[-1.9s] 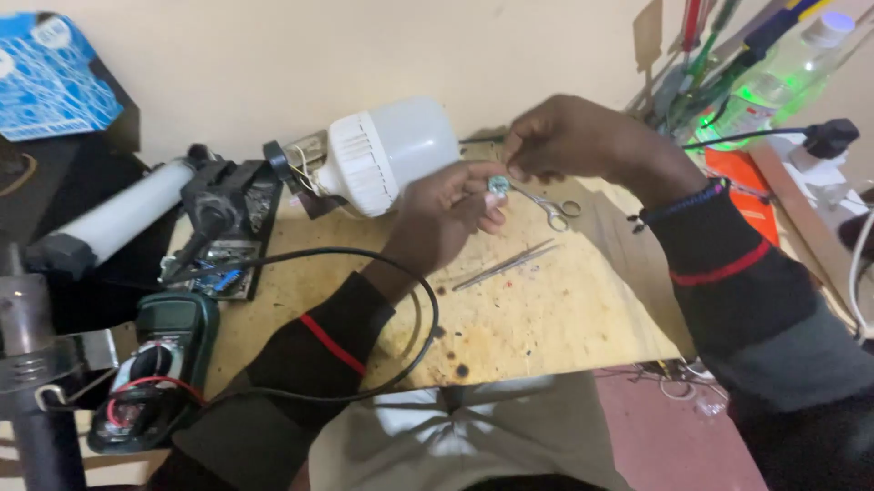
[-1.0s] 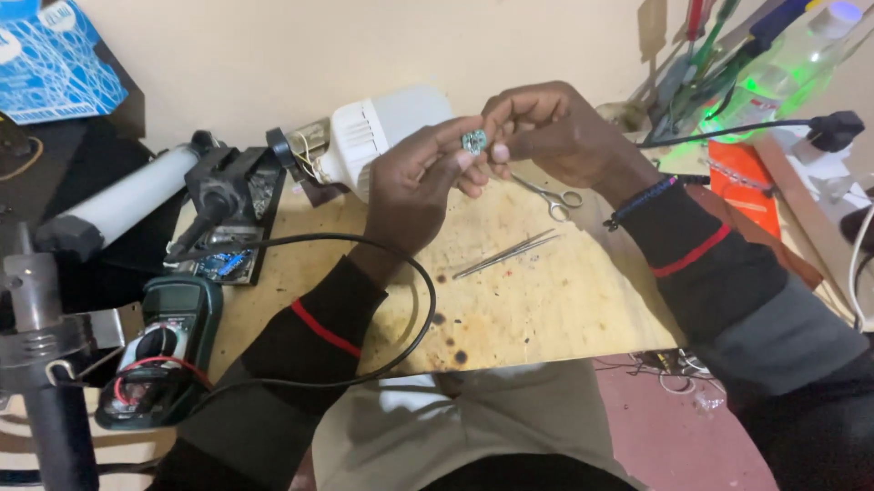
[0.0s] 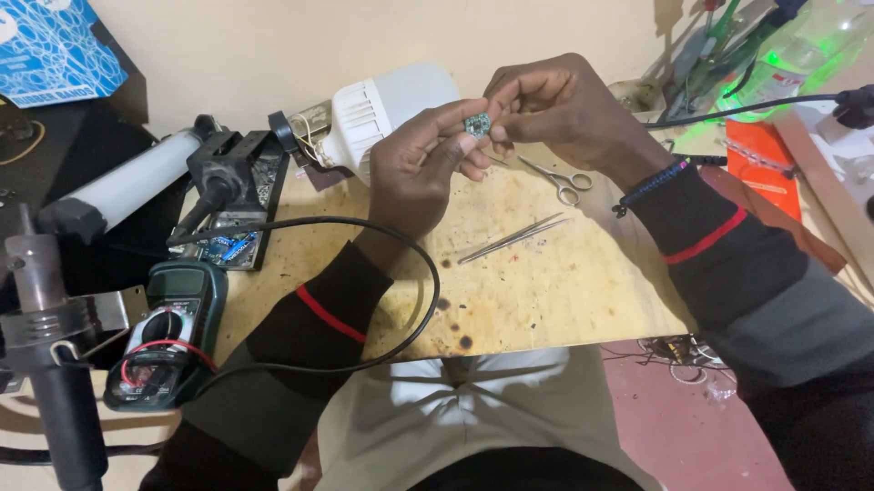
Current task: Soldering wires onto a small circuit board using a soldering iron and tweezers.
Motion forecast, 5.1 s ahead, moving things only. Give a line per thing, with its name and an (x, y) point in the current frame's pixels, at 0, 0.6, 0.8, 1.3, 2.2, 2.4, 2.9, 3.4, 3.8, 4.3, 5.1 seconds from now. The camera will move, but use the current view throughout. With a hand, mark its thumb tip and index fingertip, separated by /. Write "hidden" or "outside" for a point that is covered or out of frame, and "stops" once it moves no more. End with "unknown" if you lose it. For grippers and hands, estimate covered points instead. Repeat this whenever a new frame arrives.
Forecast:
small round green circuit board: (478, 125) (483, 128) (485, 131) (488, 135) (490, 137) (489, 136) (489, 135) (480, 115) (485, 135) (492, 146) (493, 148)
left hand: (469, 133)/(484, 104) (466, 132)/(488, 104) (470, 133)/(490, 105) (477, 142)/(494, 109) (479, 146)/(496, 116) (481, 148)/(494, 117) (477, 143)/(492, 112) (481, 134)/(479, 88) (476, 137)/(495, 106) (479, 150)/(499, 118) (478, 153)/(498, 120)
right hand: (490, 128)/(486, 128) (493, 133)/(490, 128) (495, 139)/(486, 128) (497, 141)/(489, 132) (495, 150)/(496, 142) (495, 150)/(499, 144) (502, 142)/(496, 141) (489, 107)/(490, 122) (501, 143)/(500, 141) (507, 157)/(500, 144) (507, 162)/(503, 149)

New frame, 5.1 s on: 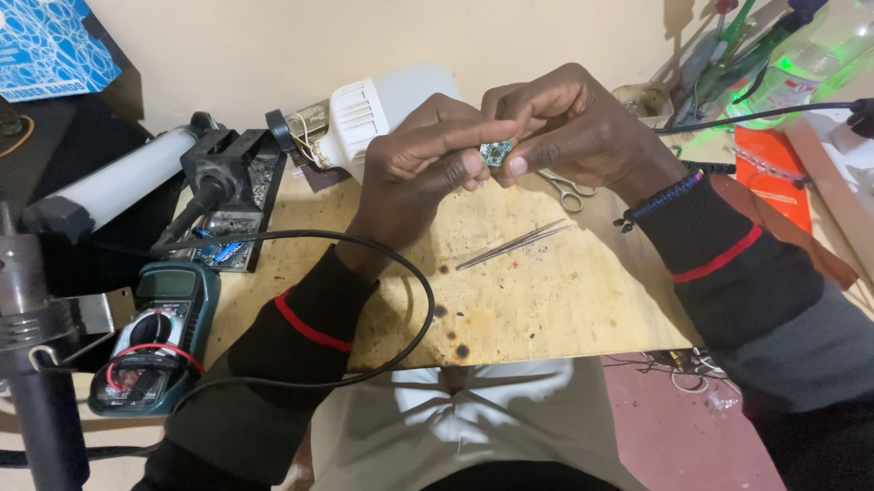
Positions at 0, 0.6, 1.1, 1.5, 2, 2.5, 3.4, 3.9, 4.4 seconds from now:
small round green circuit board: (496, 153) (499, 146) (500, 149) (504, 163) (507, 161) (508, 161) (508, 160) (508, 162) (509, 185)
left hand: (480, 159)/(501, 124) (487, 158)/(505, 123) (489, 157)/(507, 129) (490, 166)/(508, 149) (497, 164)/(511, 141) (494, 170)/(511, 141) (494, 164)/(517, 138) (494, 166)/(517, 141) (483, 174)/(506, 175)
right hand: (510, 168)/(506, 154) (513, 154)/(517, 151) (509, 150)/(511, 153) (509, 159)/(513, 171) (514, 160)/(521, 169) (513, 161)/(520, 169) (516, 160)/(519, 165) (517, 162)/(520, 165) (516, 173)/(515, 184)

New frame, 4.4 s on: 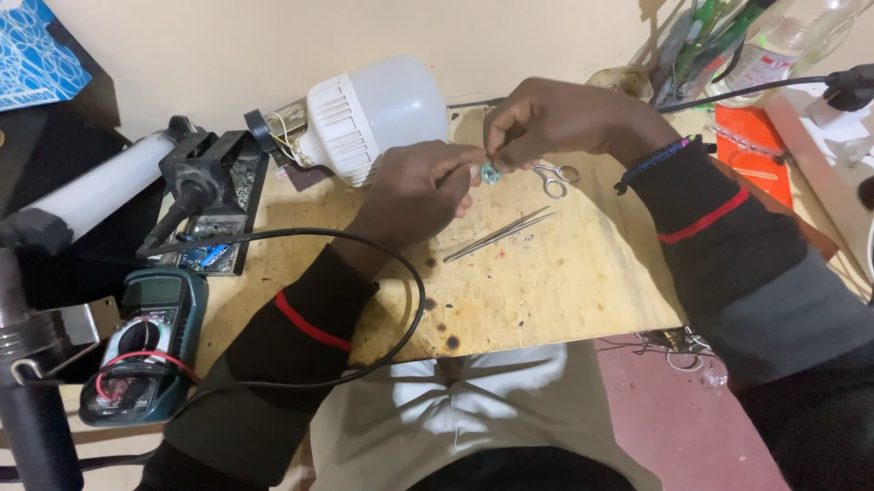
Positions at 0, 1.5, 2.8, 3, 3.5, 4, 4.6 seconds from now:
small round green circuit board: (489, 173) hidden (487, 196) stops
black soldering iron: (172, 218) (137, 214) (389, 75) (382, 83) (378, 75) (399, 59) (605, 36)
large white LED bulb: (370, 120) (370, 120) (271, 79) (267, 79) (262, 78) (261, 79) (414, 110)
left hand: (462, 163)/(486, 164) (464, 150)/(469, 137) (299, 69)/(189, 18) (297, 68)/(185, 21) (300, 71)/(194, 19) (304, 75)/(195, 16) (458, 142)/(422, 67)
right hand: (496, 161)/(497, 172) (152, 214)/(143, 213) (377, 75)/(390, 71) (364, 96)/(376, 90) (361, 104)/(364, 92) (392, 91)/(394, 74) (590, 41)/(605, 12)

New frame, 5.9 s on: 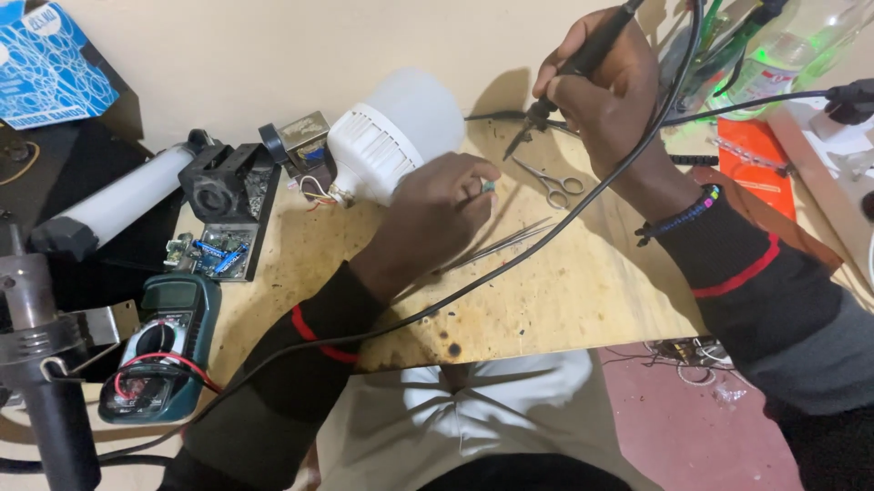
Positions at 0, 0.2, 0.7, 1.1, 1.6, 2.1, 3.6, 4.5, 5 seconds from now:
small round green circuit board: (488, 185) (476, 145) (489, 173) (480, 148) (488, 188) (479, 182) stops
black soldering iron: (574, 71) (568, 60) (577, 59) outside (601, 44) (591, 110) (568, 150) (550, 164) (549, 165)
left hand: (485, 197)/(492, 180) (475, 158)/(483, 141) (490, 183)/(495, 160) (483, 175)/(488, 134) (481, 196)/(498, 183) (469, 192)/(490, 169) (481, 192)/(489, 172) stops
right hand: (554, 80)/(565, 55) (543, 66)/(571, 42) (563, 41)/(589, 36) outside (586, 15)/(620, 7) (562, 93)/(603, 88) (532, 133)/(565, 134) (519, 152)/(543, 157) (515, 153)/(540, 161)

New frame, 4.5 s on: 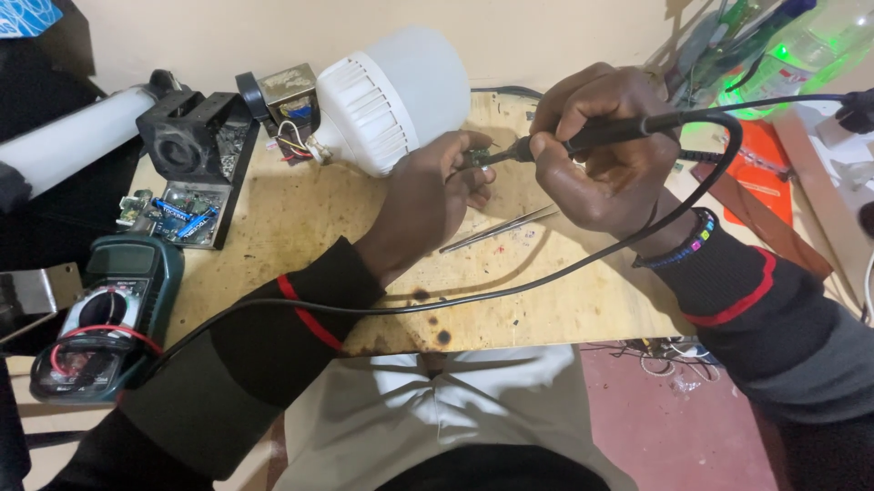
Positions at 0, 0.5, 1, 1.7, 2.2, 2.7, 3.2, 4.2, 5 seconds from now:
black soldering iron: (574, 139) (571, 141) (570, 143) (566, 144) (562, 146) (558, 150) (563, 149) stops
right hand: (539, 123)/(568, 130) (535, 123)/(562, 135) (535, 126)/(558, 142) (533, 130)/(555, 147) (530, 138)/(552, 144) (519, 147)/(526, 142) (521, 146)/(530, 156) (530, 150)/(539, 150) (532, 159)/(535, 155)

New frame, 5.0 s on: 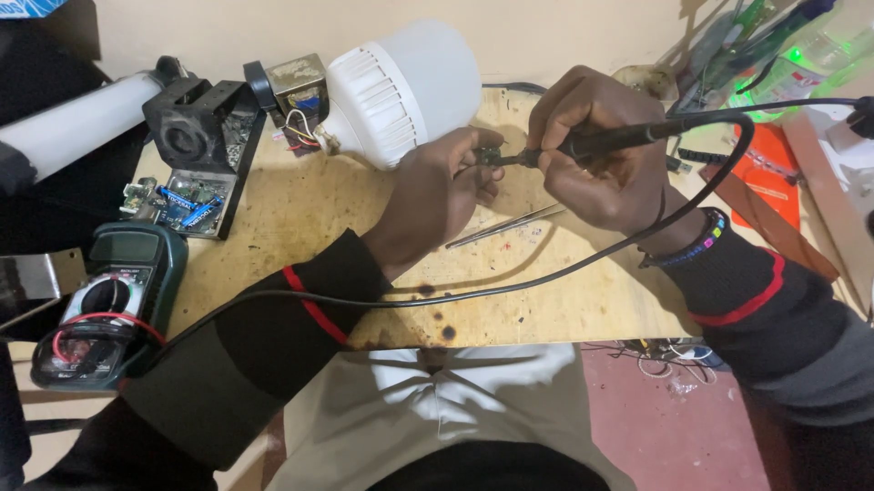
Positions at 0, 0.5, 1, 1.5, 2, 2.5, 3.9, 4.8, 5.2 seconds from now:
black soldering iron: (580, 146) (576, 153) (602, 139) (634, 69) (620, 81) (619, 86) (648, 95) (589, 152) (585, 155)
right hand: (543, 155)/(546, 151) (543, 160)/(537, 165) (560, 141)/(572, 136) (610, 57)/(619, 66) (591, 63)/(596, 72) (590, 69)/(596, 76) (610, 95)/(627, 92) (548, 151)/(556, 151) (546, 152)/(553, 155)

